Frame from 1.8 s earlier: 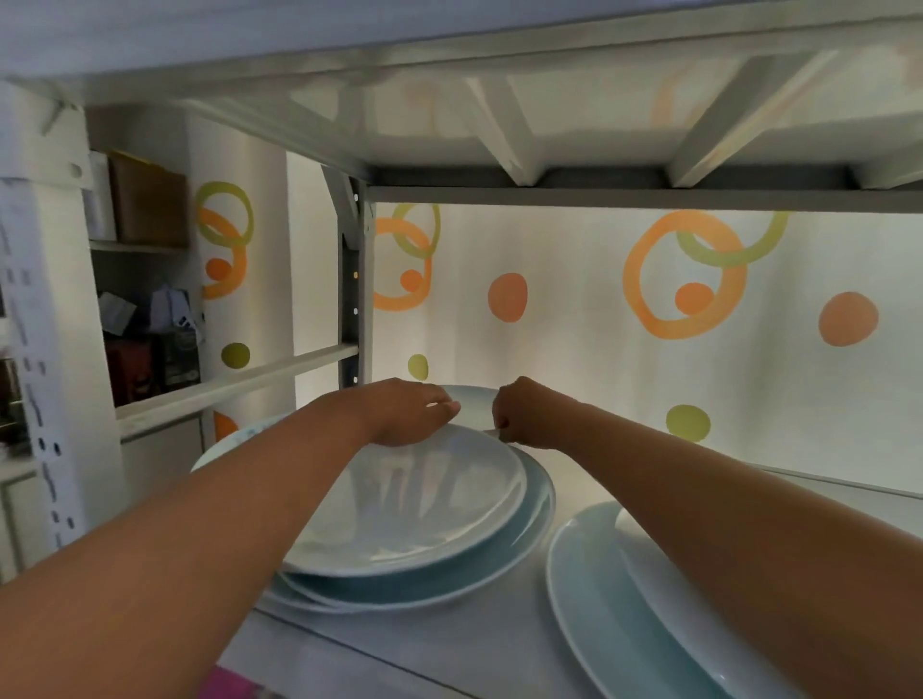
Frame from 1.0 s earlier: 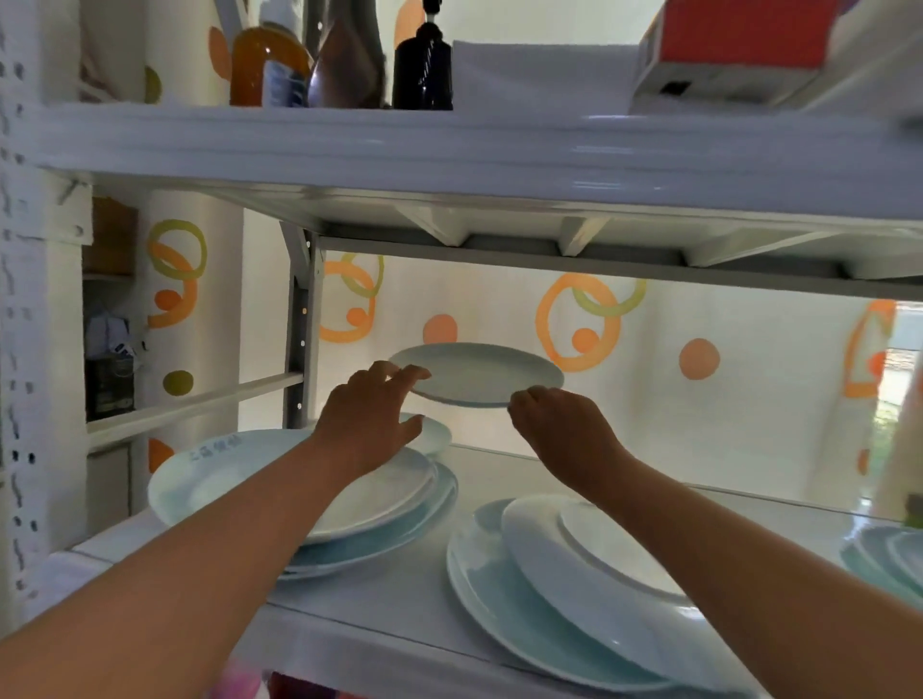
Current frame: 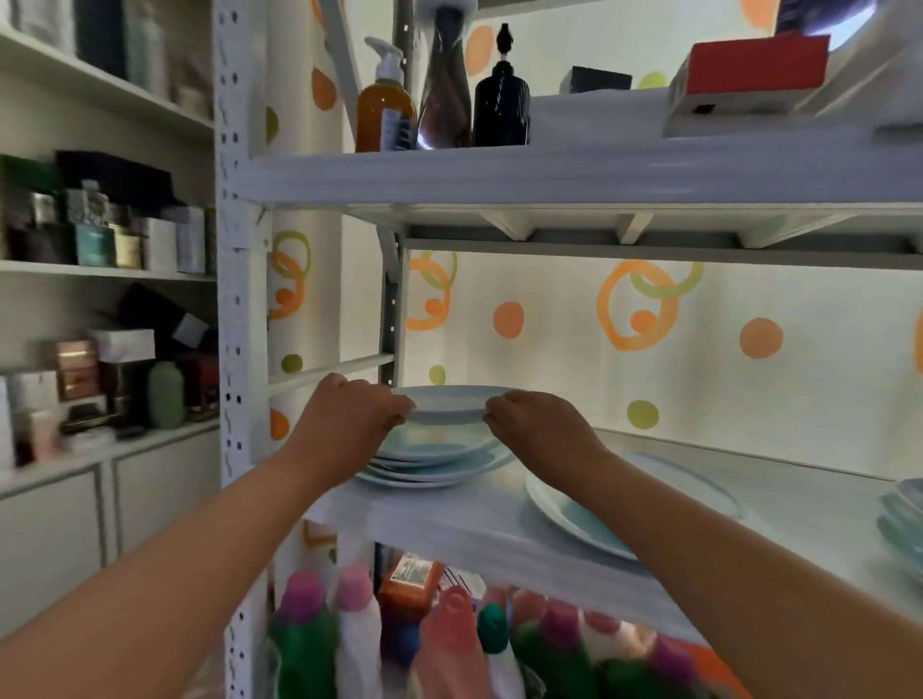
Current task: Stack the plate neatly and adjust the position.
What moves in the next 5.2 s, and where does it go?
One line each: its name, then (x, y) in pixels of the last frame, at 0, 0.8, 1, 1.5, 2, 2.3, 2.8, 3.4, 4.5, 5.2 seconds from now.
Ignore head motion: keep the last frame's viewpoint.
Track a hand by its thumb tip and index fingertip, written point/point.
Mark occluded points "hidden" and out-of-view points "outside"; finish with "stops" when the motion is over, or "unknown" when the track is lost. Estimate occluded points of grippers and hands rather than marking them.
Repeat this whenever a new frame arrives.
pale blue plate: (448, 402) (399, 419) (434, 422) stops
small pale blue plate: (476, 393) (476, 393) (476, 393) (476, 393) (476, 393) (476, 393) (538, 358) (489, 349) (434, 416) (434, 416)
large pale blue plate: (663, 490) (663, 490) (663, 490) (663, 490) (663, 490) (663, 490) (663, 490) (663, 490) (663, 490) (692, 493)
left hand: (402, 405)/(416, 405) (322, 445)/(376, 424) (362, 429)/(391, 410) (465, 384)/(464, 392) (469, 390)/(468, 396) (460, 387)/(459, 394) (477, 381)/(476, 382) (432, 388)/(443, 378) (486, 417)/(483, 412) (593, 459)/(588, 486)
right hand: (499, 412)/(499, 415) (480, 434)/(442, 420) (512, 411)/(481, 394) (524, 410)/(511, 403) (501, 423)/(486, 415) (508, 423)/(521, 423) (607, 434)/(587, 421) (572, 410)/(548, 387) (548, 430)/(517, 415) (643, 529)/(648, 497)

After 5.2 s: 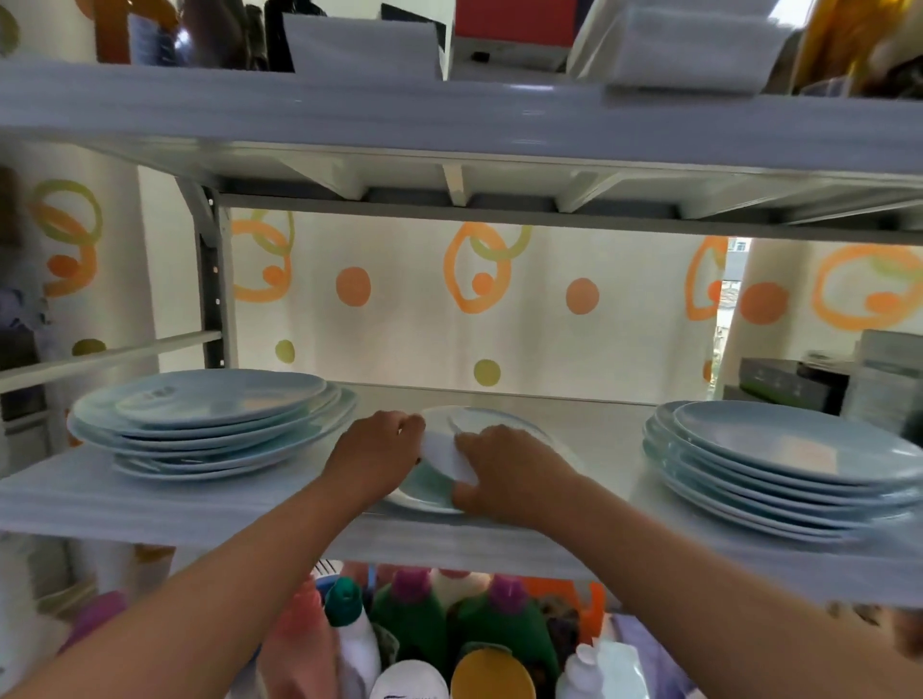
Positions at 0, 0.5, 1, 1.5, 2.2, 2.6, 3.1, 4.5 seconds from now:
large pale blue plate: (483, 440) (515, 360) (400, 312) (264, 343) (212, 384) (210, 382) (189, 398) (189, 398)
large pale blue plate: (430, 487) (430, 487) (430, 487) (430, 487) (430, 487) (430, 487) (430, 487) (367, 320)
left hand: (413, 419)/(413, 447) (485, 409)/(475, 357) (380, 404)/(410, 377) (223, 375)/(252, 357) (210, 405)/(249, 394) (244, 405)/(260, 388) (382, 436)/(388, 431) (306, 324)/(273, 296)
right hand: (451, 480)/(461, 448) (569, 339)/(554, 333) (468, 325)/(464, 313) (334, 356)/(335, 349) (322, 366)/(325, 375) (318, 365)/(321, 387) (491, 403)/(493, 400) (442, 353)/(435, 341)

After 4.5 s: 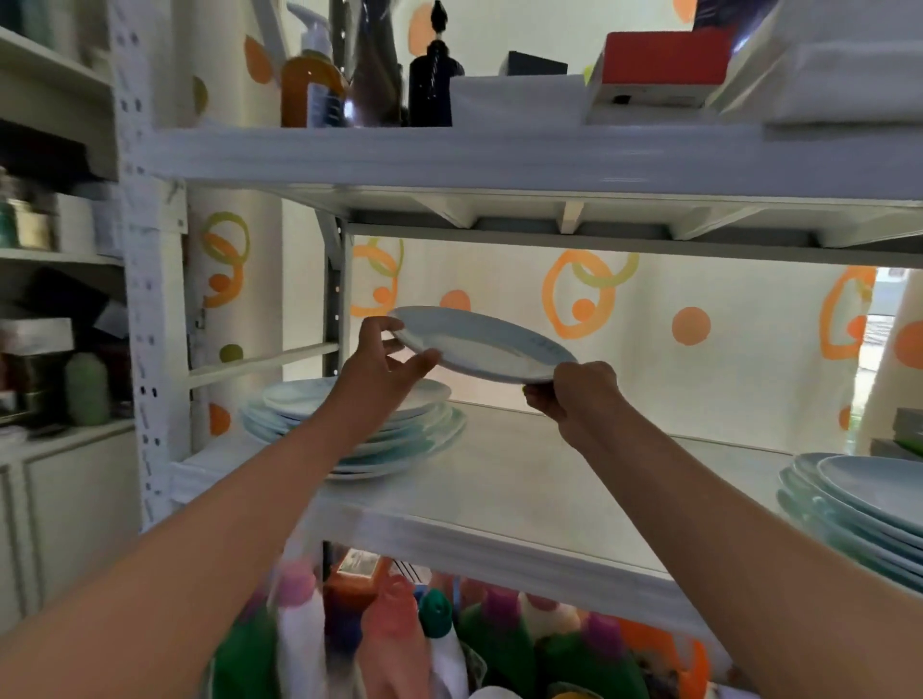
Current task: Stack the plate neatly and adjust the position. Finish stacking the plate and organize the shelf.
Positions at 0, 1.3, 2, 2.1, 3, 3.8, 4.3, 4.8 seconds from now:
large pale blue plate: (480, 344) (315, 381) (338, 383) (338, 383) hidden hidden hidden hidden
stack of small pale blue plates: (862, 512) (862, 512) (862, 512) (862, 512) (862, 512) outside outside outside
left hand: (437, 347)/(408, 321) (268, 399)/(251, 387) (301, 350)/(307, 335) (352, 352)/(358, 335) (801, 418)/(802, 400) (829, 449)/(801, 423) (848, 444)/(814, 443) (807, 446)/(836, 478)
right hand: (557, 382)/(547, 368) (403, 392)/(405, 388) (420, 374)/(422, 379) (443, 373)/(440, 378) outside outside outside outside

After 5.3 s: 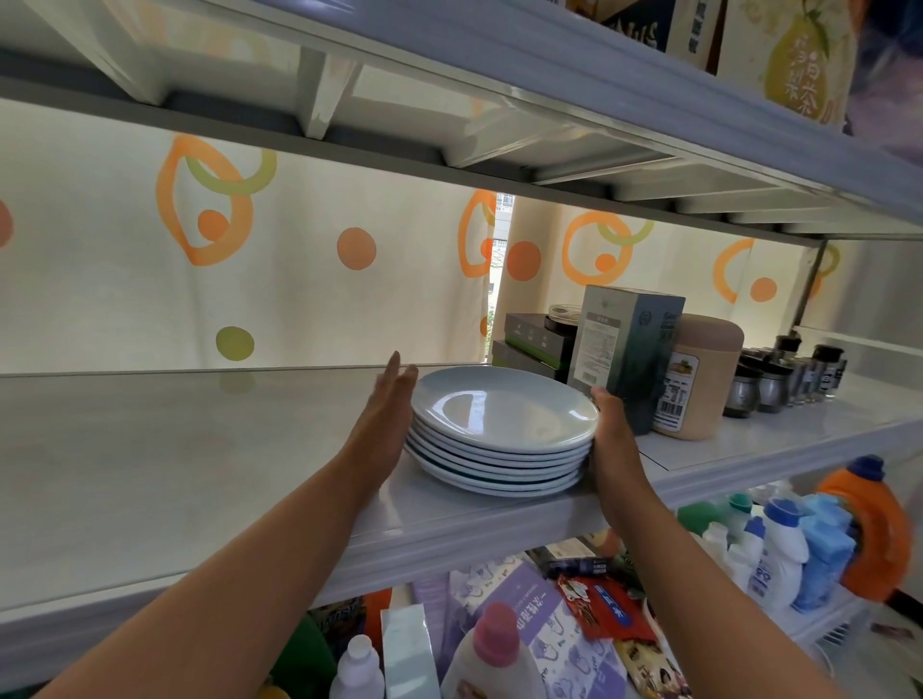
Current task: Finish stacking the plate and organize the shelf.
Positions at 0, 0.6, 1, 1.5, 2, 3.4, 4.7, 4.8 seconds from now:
left hand: (412, 362)/(399, 346) (413, 363)/(408, 358) (432, 394)/(412, 374) (417, 397)/(426, 394) (413, 393)/(432, 413) unknown
right hand: (602, 387)/(579, 396) (603, 388)/(581, 395) (589, 397)/(570, 396) (560, 403)/(541, 405) (580, 401)/(555, 403) outside outside outside

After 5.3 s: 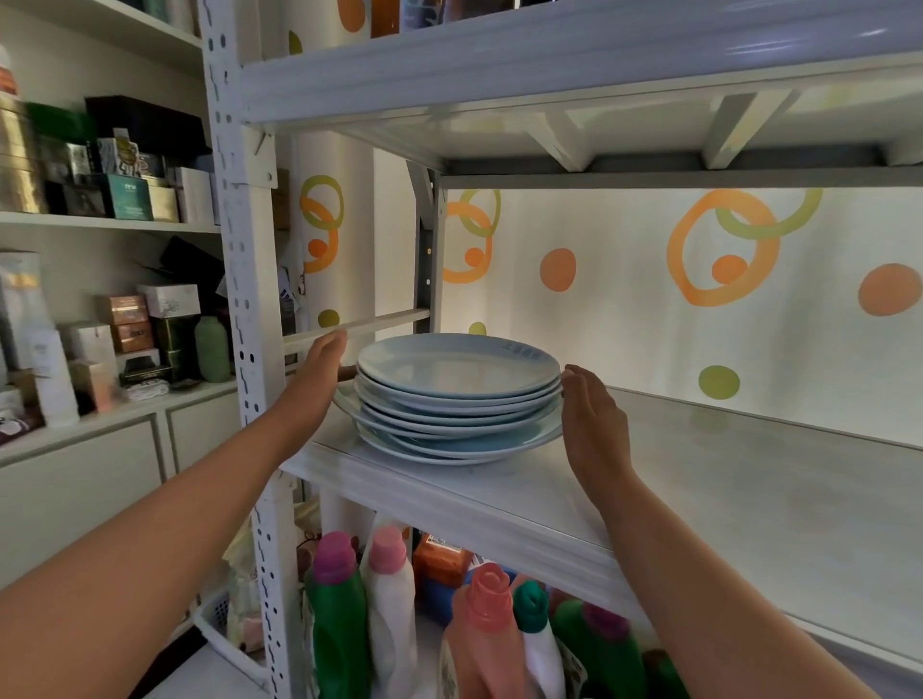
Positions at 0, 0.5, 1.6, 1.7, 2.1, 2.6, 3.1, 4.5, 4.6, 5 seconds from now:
large pale blue plate: (459, 401) (454, 405) (459, 408) (461, 408) (468, 407) (468, 397) (471, 381) (456, 389) (454, 400) (454, 400)
left hand: (338, 328)/(346, 325) (345, 334)/(353, 330) (373, 344)/(385, 350) (375, 345)/(391, 355) (372, 357)/(379, 348) (378, 380)/(384, 340) (391, 356)/(367, 328) (369, 360)/(371, 354) (367, 360)/(370, 347) (370, 350)/(367, 340)
right hand: (575, 372)/(562, 364) (574, 372)/(561, 358) (570, 376)/(547, 362) (564, 376)/(553, 355) (565, 373)/(561, 348) (567, 388)/(551, 351) (547, 387)/(550, 357) (556, 391)/(532, 375) stops

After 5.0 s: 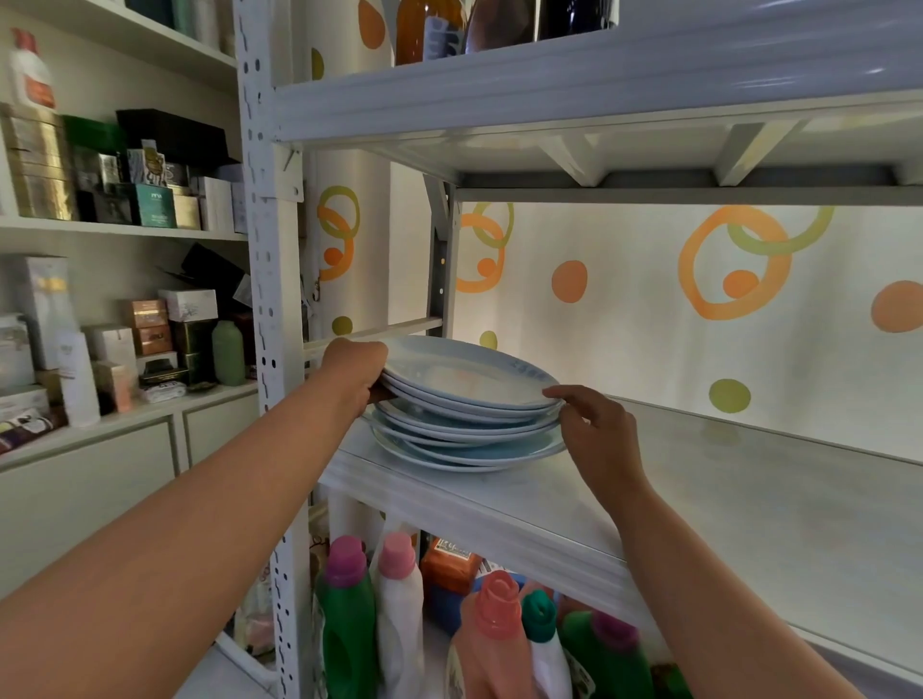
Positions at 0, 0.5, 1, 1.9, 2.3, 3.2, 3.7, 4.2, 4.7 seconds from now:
small pale blue plate: (459, 415) (456, 399) (435, 391) (347, 321) (342, 308) (503, 324) (698, 348) outside outside
large pale blue plate: (469, 408) (475, 391) (472, 386) (479, 417) (474, 418) (474, 428) hidden hidden hidden
large pale blue plate: (469, 372) (476, 367) (473, 367) (483, 389) (481, 389) (460, 403) stops
left hand: (387, 357)/(384, 348) (391, 344)/(396, 344) (367, 337)/(363, 321) (288, 280)/(281, 254) (278, 267)/(283, 242) (412, 265)/(417, 247) (576, 300)/(587, 310) outside outside
right hand: (573, 405)/(544, 390) (548, 406)/(543, 391) (544, 402)/(550, 386) (548, 414)/(561, 396) (546, 418)/(553, 403) (589, 365)/(570, 359) (824, 384)/(800, 355) outside outside

